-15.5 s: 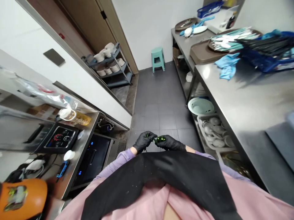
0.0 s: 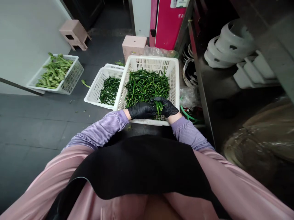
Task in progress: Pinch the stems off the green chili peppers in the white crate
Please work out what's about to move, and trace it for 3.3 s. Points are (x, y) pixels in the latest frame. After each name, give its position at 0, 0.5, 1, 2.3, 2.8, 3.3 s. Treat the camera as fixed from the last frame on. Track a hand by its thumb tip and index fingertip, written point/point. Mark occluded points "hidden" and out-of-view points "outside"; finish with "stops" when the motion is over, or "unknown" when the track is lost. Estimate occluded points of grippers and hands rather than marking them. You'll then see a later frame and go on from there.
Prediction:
bunch of green chili peppers: (158, 107) (163, 92) (163, 101) (129, 79) hidden hidden
left hand: (156, 111)/(153, 113) (150, 101)/(147, 103) (146, 110)/(147, 109) (141, 114)/(143, 113) (114, 90)/(114, 92) (119, 95)/(118, 97)
right hand: (154, 97)/(154, 99) (151, 95)/(153, 95) (159, 91)/(157, 94) (123, 76)/(124, 77) (130, 102)/(134, 100) (138, 111)/(139, 111)

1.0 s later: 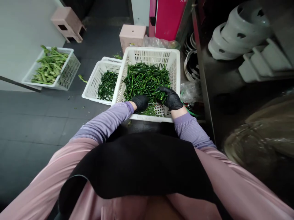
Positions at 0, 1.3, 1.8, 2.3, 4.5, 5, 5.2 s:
bunch of green chili peppers: (162, 97) (126, 73) hidden hidden hidden hidden hidden
left hand: (145, 106)/(146, 105) (140, 110)/(142, 109) (110, 86)/(111, 88) (117, 90)/(115, 92) (138, 103)/(137, 106) unknown
right hand: (158, 86)/(157, 89) (119, 69)/(121, 71) (128, 98)/(133, 96) (137, 107)/(138, 107) (138, 98)/(144, 103) (135, 99)/(132, 98) unknown

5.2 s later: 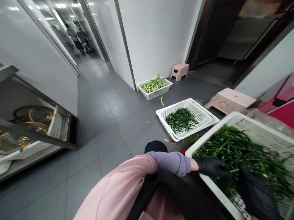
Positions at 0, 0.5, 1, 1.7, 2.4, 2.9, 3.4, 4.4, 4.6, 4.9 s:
small handful of green chili peppers: (259, 181) (248, 181) (250, 180) (277, 188) (237, 178) (247, 188) (241, 177) (237, 175) (240, 177) (234, 170)

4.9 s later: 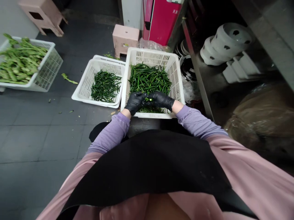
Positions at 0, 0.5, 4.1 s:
small handful of green chili peppers: (148, 100) (158, 102) (154, 97)
left hand: (149, 91)/(145, 99) (143, 102)/(144, 98) (140, 87)/(143, 85)
right hand: (143, 104)/(144, 102) (156, 107)/(154, 104) (144, 95)/(148, 96)

